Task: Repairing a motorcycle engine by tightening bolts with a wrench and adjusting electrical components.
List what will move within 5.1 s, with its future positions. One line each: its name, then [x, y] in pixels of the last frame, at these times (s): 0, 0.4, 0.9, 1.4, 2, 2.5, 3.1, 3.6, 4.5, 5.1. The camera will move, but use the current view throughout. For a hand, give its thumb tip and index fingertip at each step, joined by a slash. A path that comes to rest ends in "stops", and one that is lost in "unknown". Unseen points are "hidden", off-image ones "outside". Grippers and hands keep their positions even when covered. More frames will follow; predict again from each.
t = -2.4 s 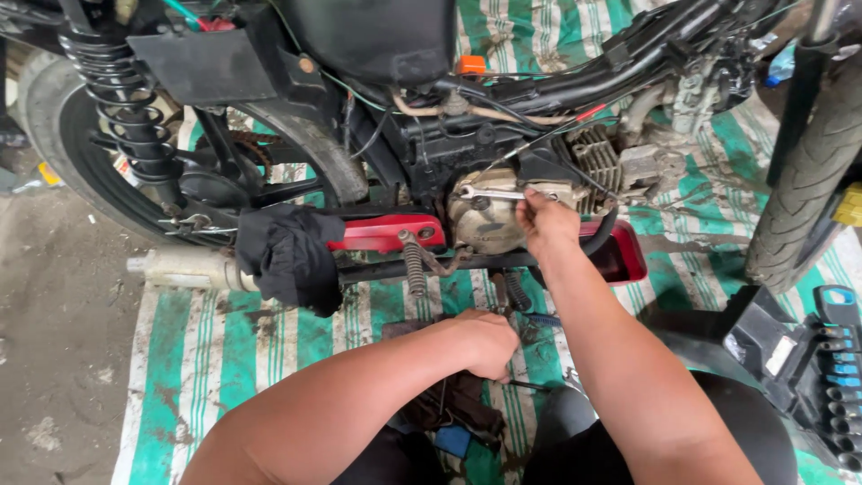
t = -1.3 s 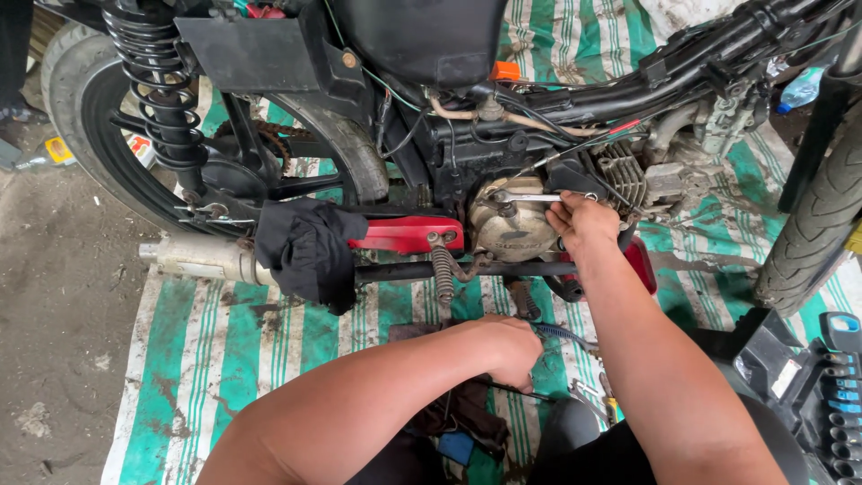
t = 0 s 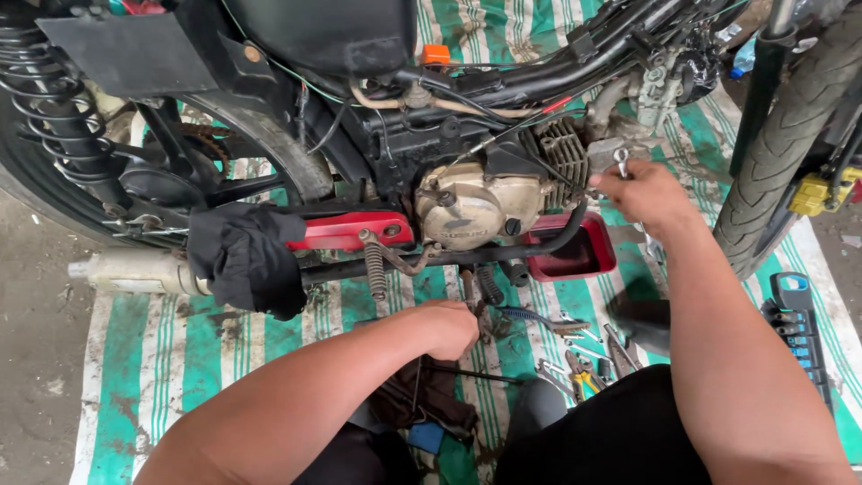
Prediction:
silver combination wrench: [636, 202] [624, 218] [613, 223] [614, 226] [621, 227] stops
left hand: [469, 347]/[467, 339] [471, 366]/[463, 351] [472, 359]/[461, 344] stops
right hand: [600, 176]/[609, 185] [583, 213]/[586, 214] [579, 221]/[583, 222] [578, 224]/[578, 223] [589, 225]/[584, 226] stops

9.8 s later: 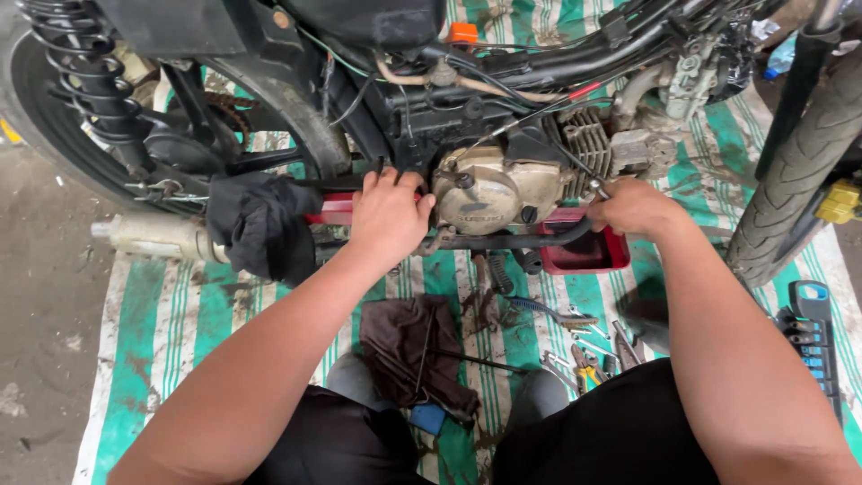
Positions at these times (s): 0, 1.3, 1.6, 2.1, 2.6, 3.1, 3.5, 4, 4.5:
silver combination wrench: [624, 213] [585, 229] [586, 226] [597, 228] [599, 186] [582, 152] stops
left hand: [434, 201]/[421, 186] [393, 222]/[390, 226] [393, 221]/[386, 226] [420, 205]/[421, 209] [526, 205]/[518, 190] [399, 136]/[420, 141] [416, 130]/[446, 131] [417, 143]/[448, 149] [416, 138]/[443, 157]
right hand: [594, 216]/[593, 223] [552, 230]/[572, 238] [552, 229]/[571, 239] [567, 232]/[577, 229] [575, 167]/[562, 156] [569, 108]/[569, 114] [561, 113]/[566, 120] [563, 121]/[560, 121] [570, 126]/[574, 124]

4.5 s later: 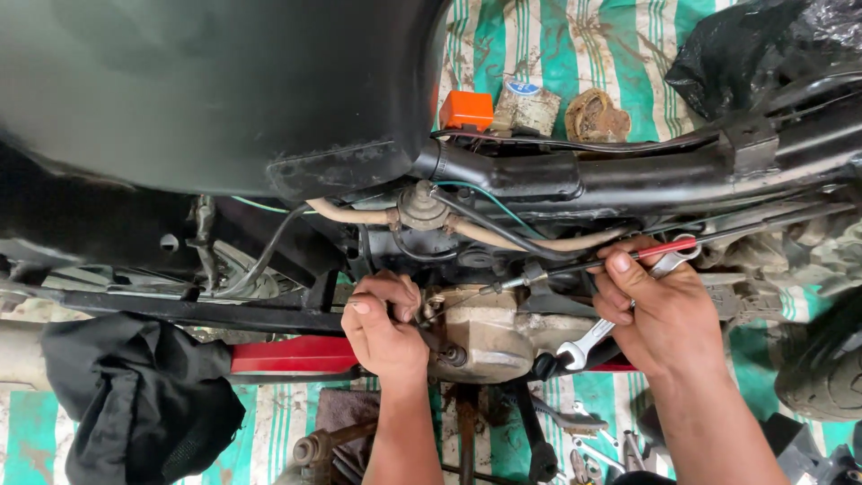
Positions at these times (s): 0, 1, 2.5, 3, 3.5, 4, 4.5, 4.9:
silver combination wrench: [625, 303] [615, 311] [643, 295] [652, 329] [529, 264] [517, 229] [527, 373] [514, 350]
left hand: [359, 303]/[407, 309] [374, 290]/[416, 303] [512, 274]/[506, 255] [500, 280]/[504, 259] [504, 284]/[504, 259] [508, 279]/[506, 257] stops
right hand: [611, 259]/[618, 259] [590, 268]/[595, 265] [614, 277]/[598, 250] [634, 304]/[602, 306] [523, 244]/[525, 252] [504, 216]/[525, 216] [523, 363]/[523, 355] [496, 379]/[509, 381]

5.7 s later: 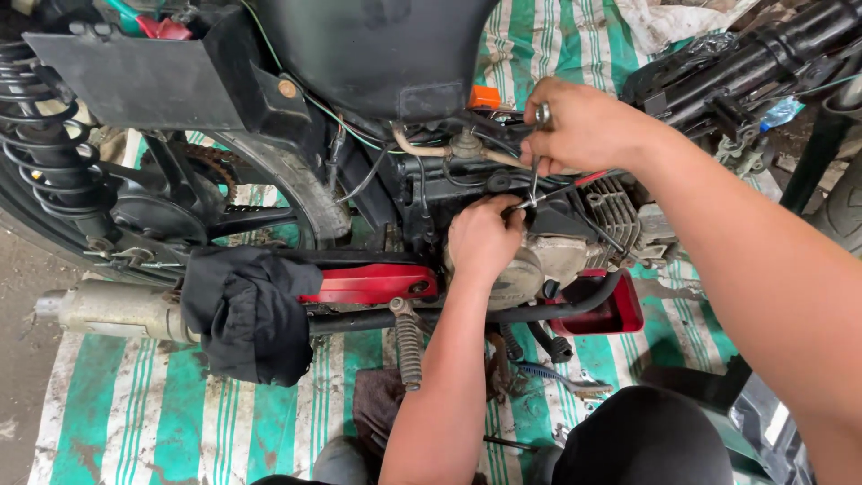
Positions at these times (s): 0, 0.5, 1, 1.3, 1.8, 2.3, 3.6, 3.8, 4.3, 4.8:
silver combination wrench: [537, 158] [516, 153] [511, 153] [514, 155] [520, 176] [621, 245] [599, 242] stops
left hand: [519, 214]/[520, 200] [518, 215]/[518, 201] [520, 216]/[523, 201] [525, 215]/[523, 203] [520, 216]/[524, 206] [522, 212]/[521, 207] [398, 211]/[432, 199] [406, 208]/[448, 202] [446, 211]/[453, 214] [475, 229]/[477, 229]
right hand: [530, 144]/[528, 129] [503, 144]/[499, 123] [508, 146]/[494, 114] [516, 147]/[494, 114] [523, 177]/[513, 153] [612, 191]/[614, 184] [563, 223]/[562, 215] [557, 223]/[557, 217] stops

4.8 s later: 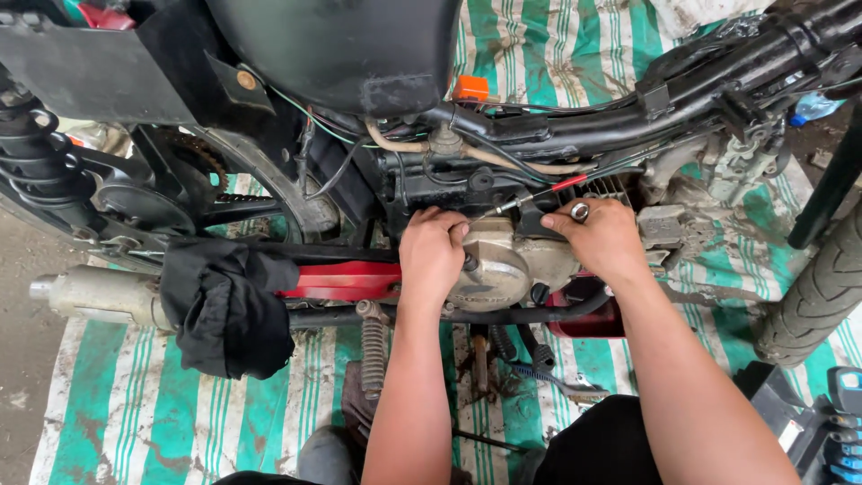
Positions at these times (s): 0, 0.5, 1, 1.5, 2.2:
silver combination wrench: [590, 238] [589, 236] [575, 244] outside outside
left hand: [464, 226]/[466, 226] [470, 223]/[471, 223] [645, 94]/[638, 85] outside outside
right hand: [546, 218]/[551, 215] [546, 217]/[551, 215] [546, 223]/[555, 225] outside outside

